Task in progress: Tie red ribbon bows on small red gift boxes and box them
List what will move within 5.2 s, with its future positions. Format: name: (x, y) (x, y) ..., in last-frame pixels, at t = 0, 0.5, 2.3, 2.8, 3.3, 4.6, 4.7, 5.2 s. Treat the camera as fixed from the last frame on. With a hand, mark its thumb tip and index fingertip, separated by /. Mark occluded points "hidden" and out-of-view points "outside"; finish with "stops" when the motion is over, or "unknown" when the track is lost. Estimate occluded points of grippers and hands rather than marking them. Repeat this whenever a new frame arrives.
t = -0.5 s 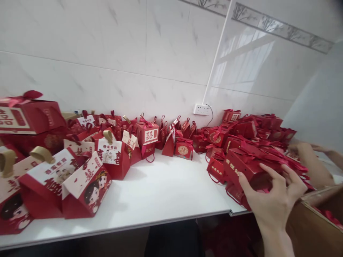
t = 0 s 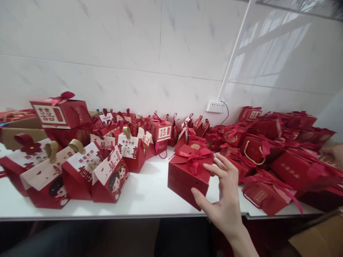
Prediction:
small red gift box with red ribbon bow: (190, 176) (161, 169) (164, 177) (164, 177) (164, 177) (164, 177) (188, 194) (183, 196)
right hand: (194, 185)/(203, 166) (161, 183)/(167, 165) unknown

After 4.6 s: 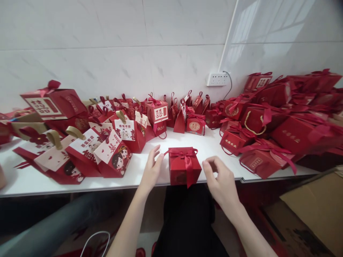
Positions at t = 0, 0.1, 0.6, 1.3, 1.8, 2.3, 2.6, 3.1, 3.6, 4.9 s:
small red gift box with red ribbon bow: (184, 166) (184, 167) (178, 168) (185, 167) (186, 174) (182, 168) (180, 170) (177, 169) (178, 164) (180, 172)
left hand: (162, 154)/(162, 149) (165, 152)/(167, 150) (155, 148)/(153, 153) (136, 114)/(136, 121) (176, 100)/(174, 92) (170, 143)/(171, 143) (177, 158)/(168, 160) (172, 151)/(170, 150) (167, 151)/(163, 154) (166, 157)/(158, 166)
right hand: (202, 161)/(202, 168) (193, 170)/(199, 186) (208, 154)/(210, 167) (233, 110)/(234, 117) (189, 98)/(190, 92) (201, 148)/(208, 161) (190, 167)/(198, 169) (191, 164)/(196, 169) (193, 164)/(200, 171) (201, 161)/(200, 168)

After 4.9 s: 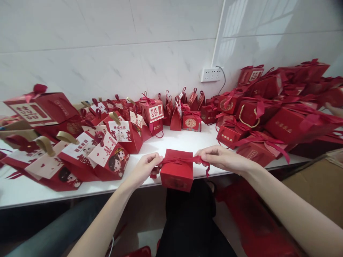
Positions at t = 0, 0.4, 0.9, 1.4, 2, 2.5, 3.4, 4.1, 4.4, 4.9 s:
left hand: (164, 156)/(156, 166) (167, 158)/(161, 165) (164, 163)/(166, 162) (177, 145)/(176, 149) (173, 148)/(172, 151) (174, 156)/(175, 151) (176, 149)/(173, 154) (168, 152)/(168, 152) (167, 157)/(167, 158) (166, 163)/(167, 162)
right hand: (197, 158)/(198, 164) (176, 152)/(172, 155) (176, 154)/(176, 149) (178, 155)/(175, 157) (176, 153)/(175, 155) (178, 151)/(177, 152) (181, 159)/(183, 159) (186, 151)/(183, 156) (192, 152)/(187, 156) (198, 157)/(194, 161)

